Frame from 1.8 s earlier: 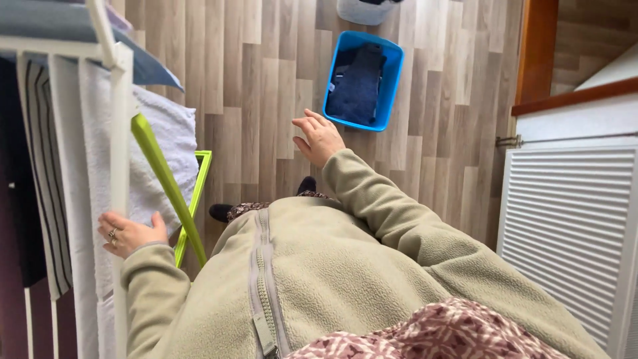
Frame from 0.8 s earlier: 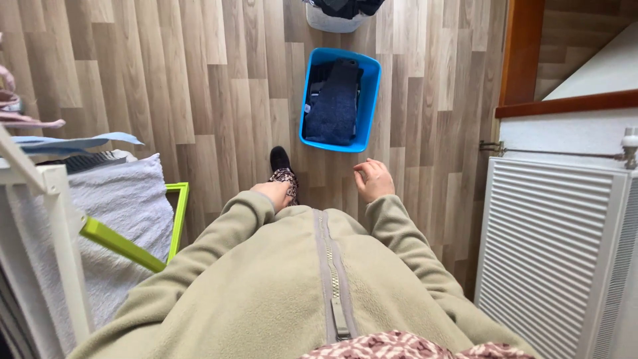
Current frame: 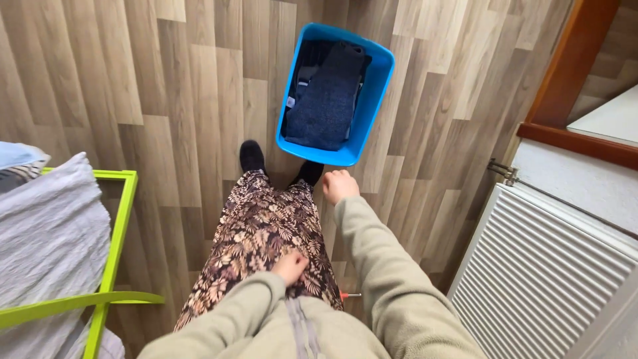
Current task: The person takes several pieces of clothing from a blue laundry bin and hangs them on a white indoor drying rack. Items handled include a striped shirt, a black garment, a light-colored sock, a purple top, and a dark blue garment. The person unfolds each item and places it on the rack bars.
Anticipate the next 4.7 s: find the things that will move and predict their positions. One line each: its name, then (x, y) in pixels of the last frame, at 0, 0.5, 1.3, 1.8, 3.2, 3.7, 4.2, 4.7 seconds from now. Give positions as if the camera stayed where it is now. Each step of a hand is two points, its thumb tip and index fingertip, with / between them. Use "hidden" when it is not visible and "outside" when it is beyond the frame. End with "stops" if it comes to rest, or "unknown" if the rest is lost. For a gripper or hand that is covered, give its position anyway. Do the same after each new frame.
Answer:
dark blue pants with white-striped waistband: (327, 99) (327, 99) (336, 86) (328, 99) (289, 228) (320, 327) outside outside
left hand: (310, 262)/(306, 269) (308, 223)/(309, 235) (304, 217)/(304, 230) (306, 220)/(309, 230) (219, 227)/(221, 205) outside outside outside
right hand: (325, 185)/(326, 183) (320, 123)/(319, 123) (304, 110)/(302, 110) (318, 133)/(319, 132) outside outside outside outside

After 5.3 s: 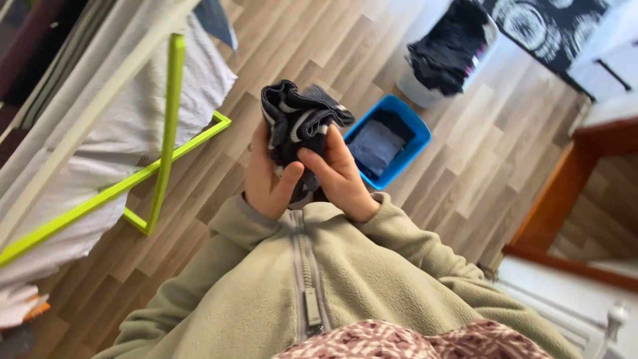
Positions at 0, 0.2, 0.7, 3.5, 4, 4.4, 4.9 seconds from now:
dark blue pants with white-striped waistband: (302, 125) (291, 127) (264, 107) (165, 184) (200, 163) (115, 152) (29, 116)
left hand: (299, 159)/(272, 111) (264, 132)/(266, 111) (75, 139)/(82, 128) outside (54, 261)/(6, 259) outside outside
right hand: (308, 150)/(307, 127) (303, 145)/(298, 121) (410, 14)/(421, 18) (294, 46)/(274, 36) (270, 7)/(251, 8) outside/(181, 4) outside

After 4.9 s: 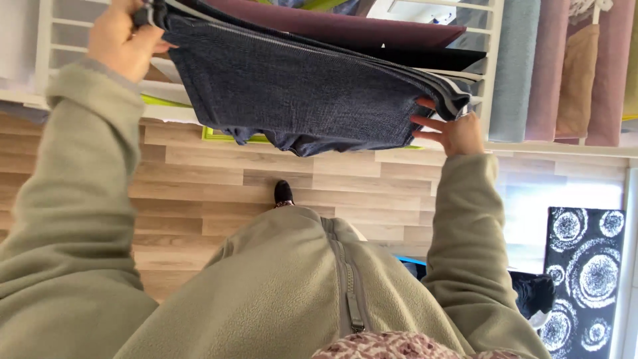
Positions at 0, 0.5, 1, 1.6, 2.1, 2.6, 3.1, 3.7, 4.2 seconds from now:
dark blue pants with white-striped waistband: (304, 95) (307, 124) (306, 141) (300, 138) (302, 143) (295, 153) (290, 127) (293, 135) (288, 136)
left hand: (157, 23)/(155, 24) (190, 84)/(191, 77) (220, 104)/(208, 115) (207, 151)/(203, 144) (221, 165)/(214, 166) (163, 126)/(161, 128) (175, 97)/(170, 94) (156, 112)/(152, 119) (194, 151)/(183, 145)
right hand: (444, 99)/(433, 92) (418, 130)/(414, 130) (392, 133)/(399, 135) (404, 168)/(403, 159) (384, 173)/(388, 168) (417, 164)/(420, 159) (408, 126)/(409, 127) (410, 145)/(415, 154) (373, 161)/(374, 133)

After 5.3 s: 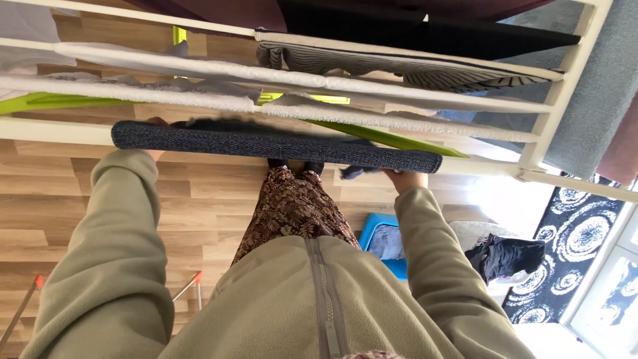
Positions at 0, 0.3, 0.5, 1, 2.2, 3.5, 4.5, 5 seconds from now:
dark blue pants with white-striped waistband: (277, 146) (281, 145) (284, 146) (292, 141) (287, 139) (290, 129) stops
left hand: (169, 138)/(164, 143) (174, 131)/(166, 142) (173, 144)/(162, 142) (132, 149)/(133, 152) (113, 125)/(106, 137) (300, 190)/(305, 161) (293, 191)/(304, 161) (322, 235)/(331, 216)
right hand: (383, 182)/(394, 175) (392, 180)/(406, 169) (396, 179)/(412, 166) (430, 176)/(432, 181) (451, 170)/(449, 178) (360, 198)/(373, 174) (361, 195)/(375, 173) (384, 262)/(396, 252)

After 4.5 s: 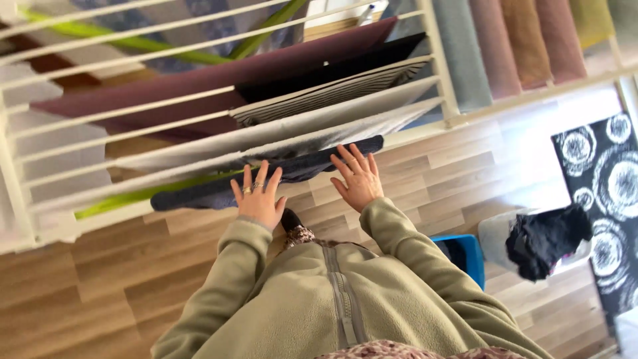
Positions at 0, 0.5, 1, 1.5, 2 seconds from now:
left hand: (283, 199)/(280, 169) (327, 238)/(329, 219) (386, 314)/(390, 302) (421, 342)/(418, 330) (457, 330)/(451, 323)
right hand: (331, 179)/(331, 156) (388, 239)/(394, 227) outside outside outside

